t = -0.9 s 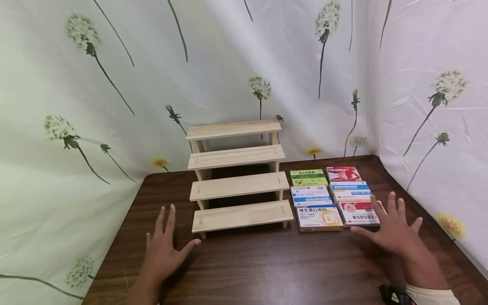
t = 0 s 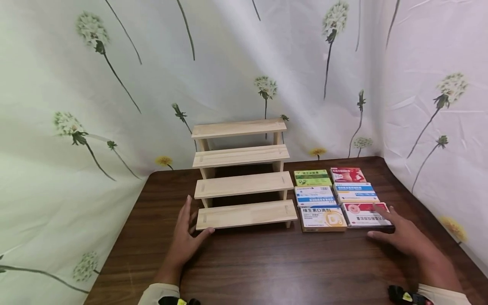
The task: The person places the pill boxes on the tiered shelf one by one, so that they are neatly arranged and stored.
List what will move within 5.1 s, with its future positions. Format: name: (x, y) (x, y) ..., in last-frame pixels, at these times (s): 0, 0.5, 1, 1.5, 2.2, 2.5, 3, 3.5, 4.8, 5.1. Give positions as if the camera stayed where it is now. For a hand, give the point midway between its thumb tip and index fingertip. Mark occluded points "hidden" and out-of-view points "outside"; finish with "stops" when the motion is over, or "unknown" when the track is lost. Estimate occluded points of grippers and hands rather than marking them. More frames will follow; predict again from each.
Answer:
red and white pill box: (367, 214) (367, 214) (368, 215) (368, 215) (369, 217) (373, 217) (377, 210) (371, 193) (335, 148) (326, 140)
right hand: (362, 217) (365, 217) (366, 219) (368, 219) (373, 219) (378, 219) (382, 210) (376, 197) (338, 149) (327, 143)

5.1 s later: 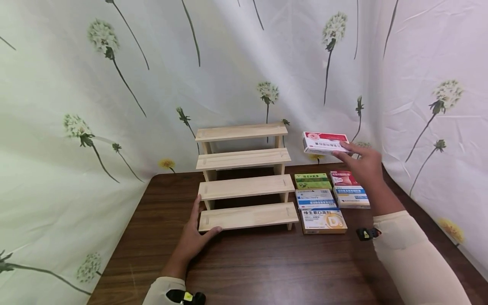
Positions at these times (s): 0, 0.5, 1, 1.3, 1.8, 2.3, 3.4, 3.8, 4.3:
red and white pill box: (326, 143) (305, 130) (278, 129) (262, 129) (243, 126) (230, 126) (224, 130) stops
right hand: (328, 146) (306, 133) (278, 132) (262, 132) (242, 128) (228, 127) (222, 131) (225, 132) (231, 131)

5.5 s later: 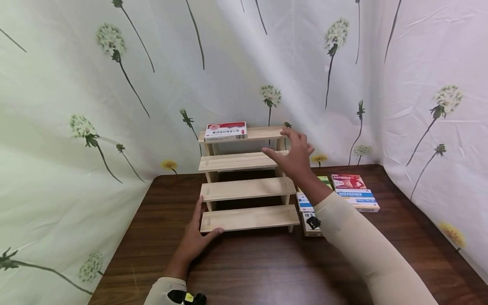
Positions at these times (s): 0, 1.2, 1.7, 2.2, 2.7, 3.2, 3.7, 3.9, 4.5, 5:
right hand: (262, 140) (310, 162) (332, 169) (342, 178) (346, 183) (351, 191) (352, 195) (352, 197) stops

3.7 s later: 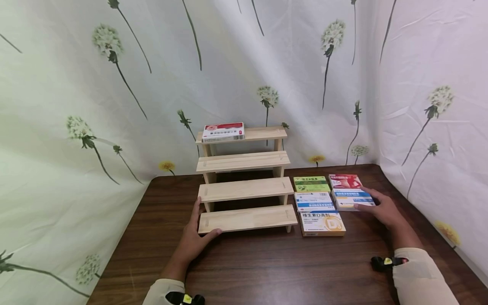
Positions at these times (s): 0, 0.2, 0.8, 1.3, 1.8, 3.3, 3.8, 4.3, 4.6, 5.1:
blue, white and cream pill box: (355, 199) (355, 199) (355, 198) (356, 199) (356, 199) (360, 191) (362, 185) (360, 178) (358, 169) (355, 156)
right hand: (349, 194) (349, 196) (348, 199) (347, 200) (348, 200) (354, 193) (357, 186) (355, 178) (353, 169) (346, 156)

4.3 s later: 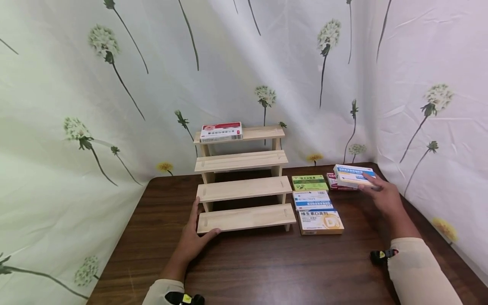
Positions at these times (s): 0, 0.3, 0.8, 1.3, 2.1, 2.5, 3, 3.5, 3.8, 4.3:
blue, white and cream pill box: (355, 176) (354, 167) (348, 154) (335, 140) (314, 132) (304, 129) (293, 128) (281, 128) (272, 127) (265, 128)
right hand: (352, 177) (351, 168) (343, 155) (330, 141) (310, 132) (300, 130) (289, 128) (277, 128) (267, 128) (259, 129)

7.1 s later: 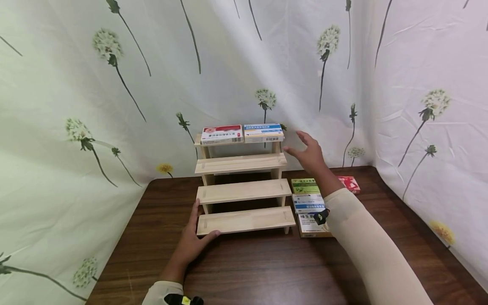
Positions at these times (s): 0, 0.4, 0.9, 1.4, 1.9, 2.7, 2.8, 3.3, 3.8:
right hand: (281, 139) (289, 143) (306, 144) (320, 155) (331, 165) (337, 176) (337, 177) (336, 180) (338, 183)

